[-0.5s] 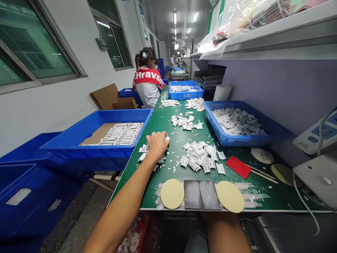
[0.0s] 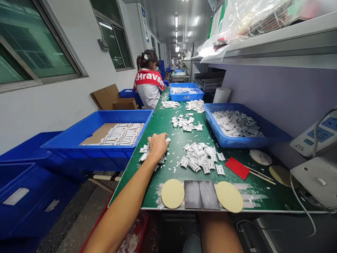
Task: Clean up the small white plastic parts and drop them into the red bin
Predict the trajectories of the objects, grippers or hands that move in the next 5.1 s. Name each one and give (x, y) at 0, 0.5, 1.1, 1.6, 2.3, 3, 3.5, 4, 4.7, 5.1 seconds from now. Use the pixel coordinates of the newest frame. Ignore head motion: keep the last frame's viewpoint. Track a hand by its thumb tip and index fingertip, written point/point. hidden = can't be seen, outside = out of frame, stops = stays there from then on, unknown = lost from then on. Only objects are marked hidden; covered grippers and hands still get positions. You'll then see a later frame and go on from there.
small white plastic part: (168, 141) (175, 140) (170, 145) (166, 148) (164, 135) (168, 132) (167, 132) (157, 108) (174, 185) (173, 191)
small white plastic part: hidden hidden (216, 129) (223, 135) (218, 137) (220, 136) (222, 129) (208, 103) (225, 186) (230, 195)
left hand: (169, 141)/(168, 137) (186, 144)/(183, 142) (167, 138)/(165, 134) (166, 150)/(167, 147) (169, 136)/(165, 133) (169, 133)/(168, 133) (166, 134)/(168, 132) (158, 105)/(156, 106) (173, 192)/(172, 193) (172, 194)/(170, 195)

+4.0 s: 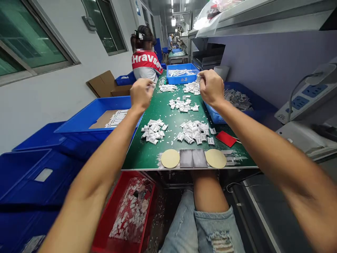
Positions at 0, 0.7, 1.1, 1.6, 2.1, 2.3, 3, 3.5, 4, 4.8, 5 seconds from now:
small white plastic part: (153, 85) (172, 151) (171, 155) (149, 141) (170, 151) (170, 156) (154, 148) stops
small white plastic part: (200, 77) (214, 150) (217, 156) (231, 143) (217, 152) (221, 154) (232, 142) (236, 142) stops
left hand: (153, 82)/(152, 83) (171, 155)/(170, 157) (170, 157)/(169, 158) (152, 144)/(151, 136) (168, 153)/(169, 153) (170, 155)/(171, 156) (155, 149)/(154, 149) stops
right hand: (208, 72)/(203, 81) (218, 154)/(216, 153) (219, 155)/(217, 155) (229, 149)/(225, 141) (221, 155)/(218, 152) (222, 155)/(219, 152) (229, 143)/(229, 141) (234, 144)/(235, 141) stops

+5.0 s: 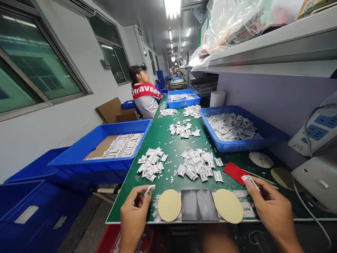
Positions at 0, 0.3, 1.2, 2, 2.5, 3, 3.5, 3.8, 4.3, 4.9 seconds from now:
small white plastic part: (150, 189) (151, 189) (170, 200) (169, 199) (172, 201) (155, 203) (149, 209) (168, 204) (172, 201) (165, 198)
small white plastic part: (249, 180) (252, 181) (223, 198) (224, 197) (227, 200) (232, 199) (231, 196) (228, 202) (228, 204) (232, 199)
left hand: (152, 192)/(149, 189) (152, 192)/(150, 187) (170, 201)/(171, 203) (165, 201)/(169, 197) (169, 203)/(172, 201) (153, 208)/(158, 203) (153, 206)/(151, 203) (166, 204)/(168, 204) (170, 205)/(171, 207) (165, 201)/(163, 195)
right hand: (248, 185)/(248, 179) (251, 183)/(246, 178) (225, 199)/(223, 200) (229, 199)/(223, 194) (229, 201)/(226, 199) (239, 208)/(230, 198) (233, 197)/(229, 190) (231, 204)/(228, 200) (233, 206)/(231, 208) (235, 202)/(229, 196)

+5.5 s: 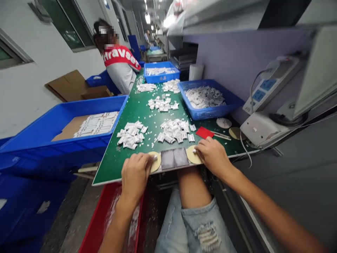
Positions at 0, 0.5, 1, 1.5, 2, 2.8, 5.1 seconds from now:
small white plastic part: (154, 159) (146, 178) (128, 164) (148, 166) (145, 159) (142, 155) hidden
small white plastic part: (195, 150) (204, 163) (197, 152) (198, 155) (196, 145) (201, 141) hidden
left hand: (151, 166)/(150, 168) (146, 176)/(145, 173) (129, 165)/(131, 157) (149, 162)/(150, 158) (148, 156)/(146, 154) (148, 156)/(148, 155) unknown
right hand: (198, 155)/(199, 157) (207, 161)/(202, 159) (198, 151)/(197, 147) (195, 150)/(194, 148) (195, 146)/(196, 143) (196, 145)/(199, 144) unknown

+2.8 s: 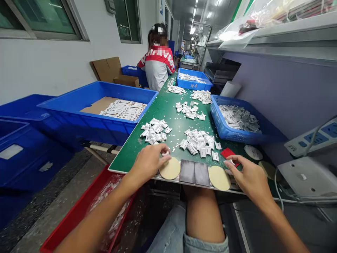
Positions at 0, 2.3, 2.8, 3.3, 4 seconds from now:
small white plastic part: hidden hidden outside hidden (233, 156)

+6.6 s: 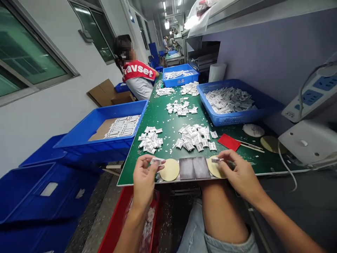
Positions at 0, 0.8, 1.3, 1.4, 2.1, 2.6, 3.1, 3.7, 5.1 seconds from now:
small white plastic part: (216, 160) (218, 166) (251, 156) (249, 155) (222, 153) (214, 149) (225, 144) (224, 158) hidden
small white plastic part: (156, 162) (167, 168) (155, 177) (156, 173) (163, 165) (168, 160) (169, 159) (171, 162) (154, 117)
left hand: (158, 161)/(155, 158) (168, 165)/(170, 164) (157, 180)/(155, 176) (158, 177)/(155, 167) (167, 169)/(167, 166) (176, 163)/(175, 161) (173, 162)/(169, 159) (172, 161)/(169, 159) (154, 112)/(153, 111)
right hand: (220, 162)/(218, 160) (223, 164)/(220, 165) (250, 159)/(249, 154) (247, 160)/(247, 155) (222, 160)/(217, 149) (210, 153)/(208, 150) (223, 150)/(221, 149) (223, 158)/(220, 156) (167, 142)/(170, 140)

